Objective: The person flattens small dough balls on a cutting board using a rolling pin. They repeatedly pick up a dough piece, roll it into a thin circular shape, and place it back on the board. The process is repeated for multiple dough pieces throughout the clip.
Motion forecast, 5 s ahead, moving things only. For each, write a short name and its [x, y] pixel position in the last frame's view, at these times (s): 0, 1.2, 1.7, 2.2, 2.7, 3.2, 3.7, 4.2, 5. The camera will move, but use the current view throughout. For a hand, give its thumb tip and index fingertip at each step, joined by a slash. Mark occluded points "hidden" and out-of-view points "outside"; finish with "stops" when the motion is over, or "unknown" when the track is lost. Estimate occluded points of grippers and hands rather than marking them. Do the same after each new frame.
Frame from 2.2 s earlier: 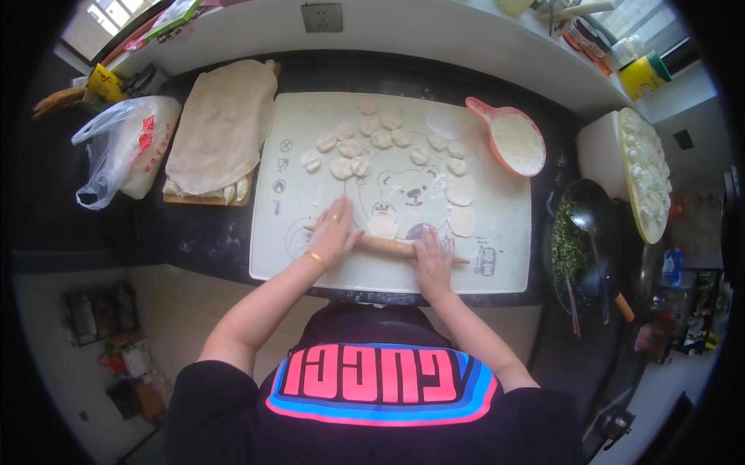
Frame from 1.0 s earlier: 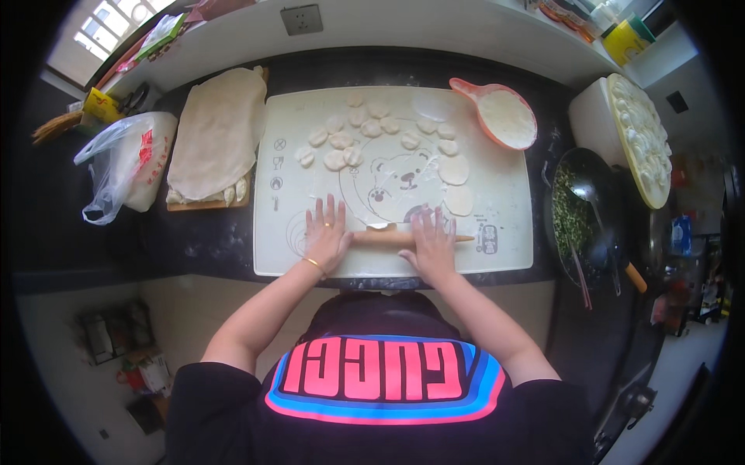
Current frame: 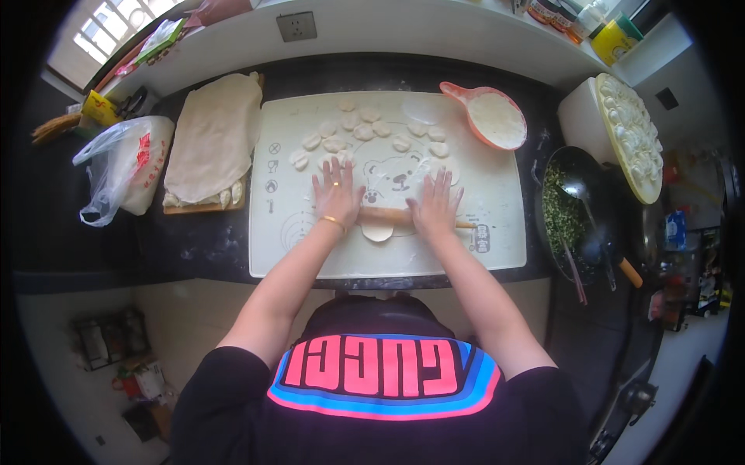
wooden rolling pin: [390, 216] [384, 248] [389, 249] [404, 258] [406, 258] [400, 258] [384, 231] [385, 245] [383, 231]
round dough wrapper: [377, 230] [377, 230] [377, 230] [400, 218] [410, 207] [421, 195] stops
round dough wrapper: [446, 169] [446, 169] [446, 169] [446, 169] [445, 176] [399, 179] [373, 213] [375, 215] [368, 226]
right hand: [410, 201]/[429, 175] [399, 269]/[411, 234] [408, 264]/[415, 243] [424, 267]/[426, 251] [425, 268]/[427, 250] [424, 268]/[426, 250] [406, 240]/[410, 218] [409, 253]/[409, 237] [402, 240]/[403, 222]

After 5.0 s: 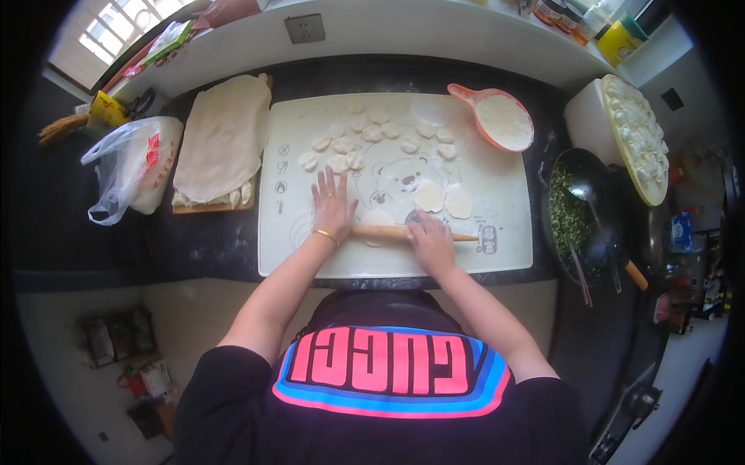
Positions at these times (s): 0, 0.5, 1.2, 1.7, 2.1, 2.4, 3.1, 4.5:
wooden rolling pin: [391, 232] [392, 252] [393, 237] [393, 252] [394, 272] [393, 258] [389, 240] [385, 234]
round dough wrapper: [377, 227] [379, 226] [382, 228] [384, 236] [388, 219] [445, 177] stops
small dough piece: [410, 145] [410, 145] [410, 145] [410, 145] [410, 145] [411, 147] [377, 223] [385, 224]
left hand: [355, 203]/[344, 171] [376, 232]/[381, 202] [384, 222]/[379, 217] [388, 232]/[376, 227] [386, 214]/[382, 207] [428, 163]/[425, 155] [381, 219]/[373, 212] [384, 219]/[385, 216]
right hand: [410, 241]/[412, 224] [409, 265]/[406, 246] [391, 237]/[414, 197] [386, 266]/[415, 220] [393, 297]/[407, 256] [391, 274]/[406, 238] [391, 253]/[402, 230] [374, 254]/[410, 204]

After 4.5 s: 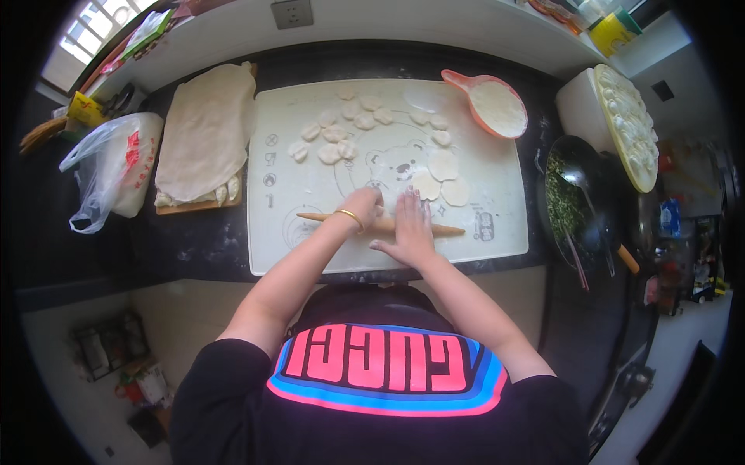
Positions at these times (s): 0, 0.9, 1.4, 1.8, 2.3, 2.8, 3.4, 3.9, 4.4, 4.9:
wooden rolling pin: [381, 224] [381, 244] [379, 220] [380, 232] [381, 249] [380, 244] [380, 250] [379, 235] [377, 227] [377, 238]
right hand: [370, 245]/[405, 193] [375, 272]/[409, 214] [370, 232]/[410, 173] unknown

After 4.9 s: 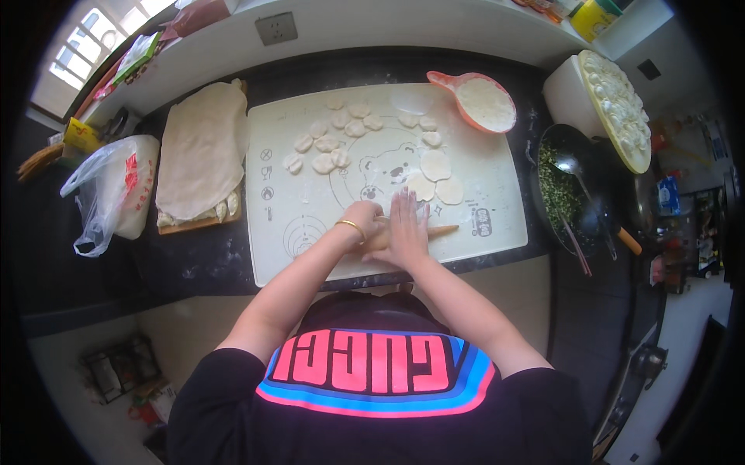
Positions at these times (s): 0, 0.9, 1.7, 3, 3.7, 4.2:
wooden rolling pin: [377, 242] [379, 262] [376, 245] [376, 249] [376, 247] [382, 264]
right hand: [369, 256]/[401, 194] [376, 295]/[401, 227] [366, 258]/[402, 197] [367, 261]/[402, 199] [368, 249]/[402, 198] [383, 274]/[402, 228]

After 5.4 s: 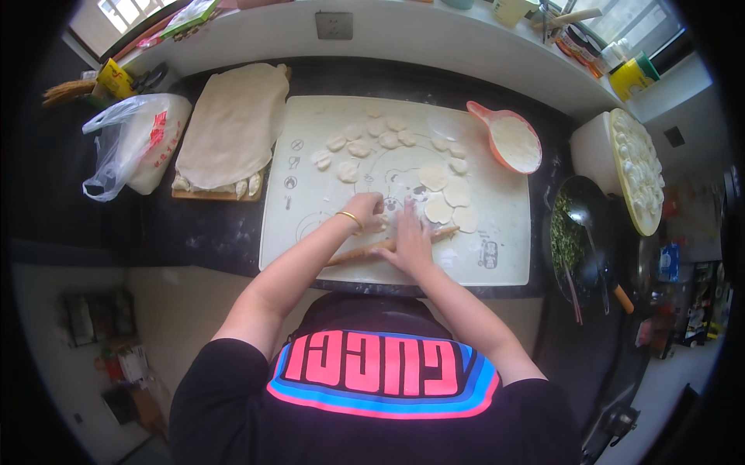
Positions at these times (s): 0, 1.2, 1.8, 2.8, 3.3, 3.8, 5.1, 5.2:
small dough piece: [377, 222] [387, 228] [387, 238] [387, 242] [385, 232] stops
left hand: [380, 224]/[378, 211] [390, 231]/[391, 223] [390, 233]/[393, 230] [390, 233]/[393, 229] [387, 227]/[386, 223] [391, 226]/[391, 223] [389, 222]/[388, 215] [386, 219]/[385, 212]
right hand: [374, 251]/[399, 210] [374, 251]/[417, 204] [371, 269]/[419, 221] [365, 280]/[415, 233] [366, 260]/[415, 211] [367, 273]/[409, 221] [362, 252]/[412, 205] [361, 279]/[407, 228]

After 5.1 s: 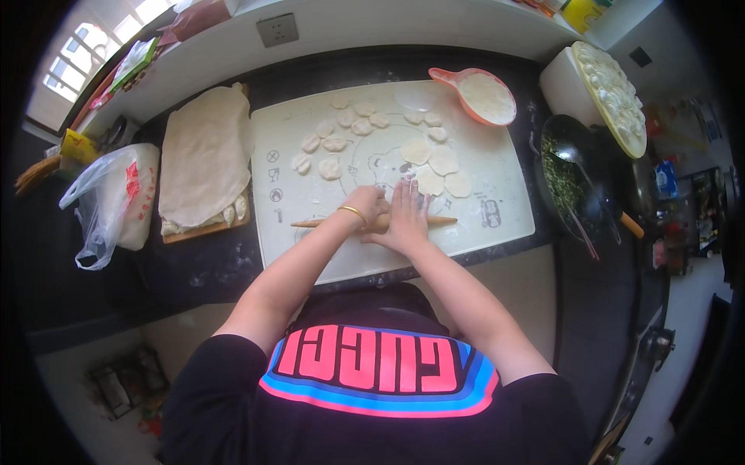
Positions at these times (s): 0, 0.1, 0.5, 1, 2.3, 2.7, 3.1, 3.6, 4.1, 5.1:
wooden rolling pin: [375, 222] [376, 235] [373, 223] [374, 227] [373, 224] [375, 232] [375, 244] [374, 236] [374, 247] [374, 244]
small dough piece: [381, 214] [379, 218] [378, 214] [377, 217] [373, 214] [374, 221] [369, 220] [373, 221] [368, 222] [421, 171]
left hand: [383, 208]/[380, 201] [379, 206]/[376, 199] [379, 212]/[377, 208] [380, 211]/[376, 208] [381, 207]/[379, 202] [381, 212]/[375, 206] [378, 214]/[375, 206] [371, 213]/[370, 205] [378, 217]/[376, 208] [381, 159]/[378, 150]
right hand: [365, 245]/[401, 186] [371, 272]/[402, 209] [362, 242]/[401, 183] [363, 251]/[402, 192] [358, 244]/[396, 185] [362, 259]/[398, 198] [364, 282]/[398, 219] [361, 259]/[398, 199] [365, 282]/[396, 222] [371, 270]/[385, 212]

